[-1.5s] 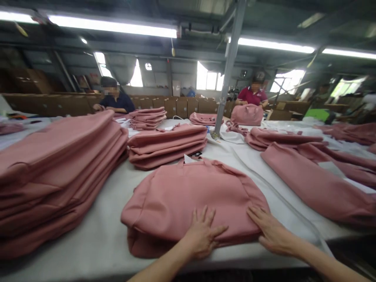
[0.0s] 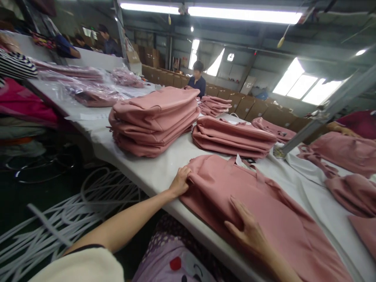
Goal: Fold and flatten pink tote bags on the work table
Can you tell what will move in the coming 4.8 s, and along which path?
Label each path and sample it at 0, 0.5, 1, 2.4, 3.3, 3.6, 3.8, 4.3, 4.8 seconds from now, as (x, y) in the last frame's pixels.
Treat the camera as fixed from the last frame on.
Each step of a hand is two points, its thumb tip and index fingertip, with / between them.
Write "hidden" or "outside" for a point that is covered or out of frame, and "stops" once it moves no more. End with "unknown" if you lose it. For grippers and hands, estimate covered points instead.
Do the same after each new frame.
pink tote bag: (256, 210) (245, 203) (243, 199) (231, 194) (240, 207) (230, 200) (228, 197) (245, 201) (262, 209)
left hand: (189, 181)/(192, 178) (195, 194)/(194, 194) (183, 182)/(182, 184) (205, 203)/(214, 192) (201, 206)/(202, 187) (215, 213)/(225, 200) (220, 225)/(230, 212) (294, 267)/(291, 257) (280, 257)/(283, 250)
right hand: (230, 222)/(231, 200) (219, 200)/(213, 187) (217, 212)/(214, 194) (231, 203)/(228, 197) (295, 253)/(293, 238) (293, 250)/(292, 236) (292, 249)/(293, 236) outside outside

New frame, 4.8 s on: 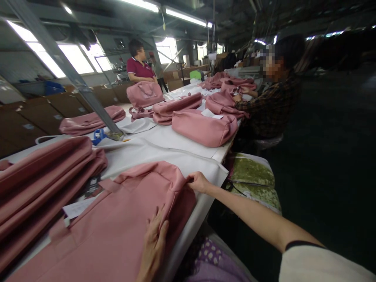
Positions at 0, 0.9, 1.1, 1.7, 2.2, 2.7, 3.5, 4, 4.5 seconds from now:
pink tote bag: (117, 231) (124, 224) (125, 223) (129, 217) (128, 223) (111, 245) (107, 244) (106, 259) (132, 230)
left hand: (165, 221)/(166, 208) (172, 226)/(173, 210) (172, 226)/(173, 210) (174, 230)/(177, 214) (194, 208)/(184, 188) (196, 207)/(185, 186) (195, 205)/(184, 184) (193, 206)/(181, 183) (173, 238)/(176, 226)
right hand: (184, 187)/(185, 184) (197, 173)/(197, 179) (194, 166)/(194, 176) (191, 175)/(194, 184) (191, 173)/(194, 181) (190, 169)/(191, 176) (133, 181)/(123, 170) (126, 199)/(121, 191) (131, 219)/(125, 213)

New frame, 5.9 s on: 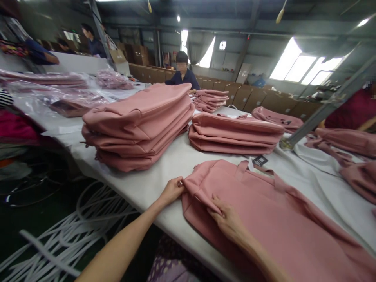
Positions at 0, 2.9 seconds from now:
pink tote bag: (261, 219) (242, 218)
right hand: (210, 209)/(205, 211) outside/(330, 266)

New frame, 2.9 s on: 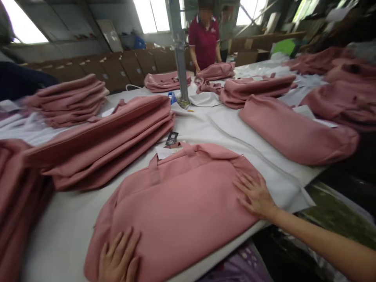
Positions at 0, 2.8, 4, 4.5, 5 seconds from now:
pink tote bag: (179, 213) (168, 194) (172, 214) (176, 213) (174, 201)
right hand: (239, 196)/(234, 181) (180, 152)/(184, 151) (175, 253)/(154, 229) (184, 233)/(172, 229) (209, 195)/(198, 192)

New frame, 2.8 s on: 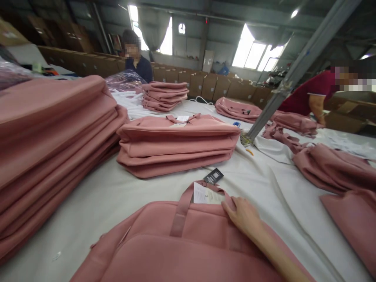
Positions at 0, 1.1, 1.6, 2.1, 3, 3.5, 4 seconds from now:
pink tote bag: (191, 255) outside outside outside (199, 265) (205, 268) hidden
left hand: (190, 252)/(194, 235) outside outside outside/(169, 272) (178, 216)/(183, 220) unknown
right hand: (227, 204)/(230, 204) outside outside outside (245, 232)/(236, 227) outside unknown

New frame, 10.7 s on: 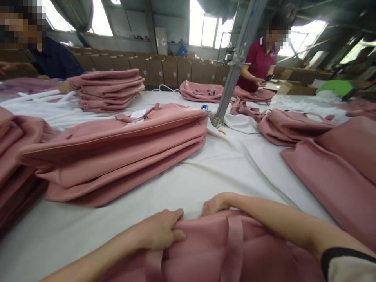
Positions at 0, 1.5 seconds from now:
pink tote bag: (203, 259) outside
left hand: (182, 237)/(181, 229) outside/(189, 243)
right hand: (198, 196)/(203, 207) (229, 257)/(225, 221)

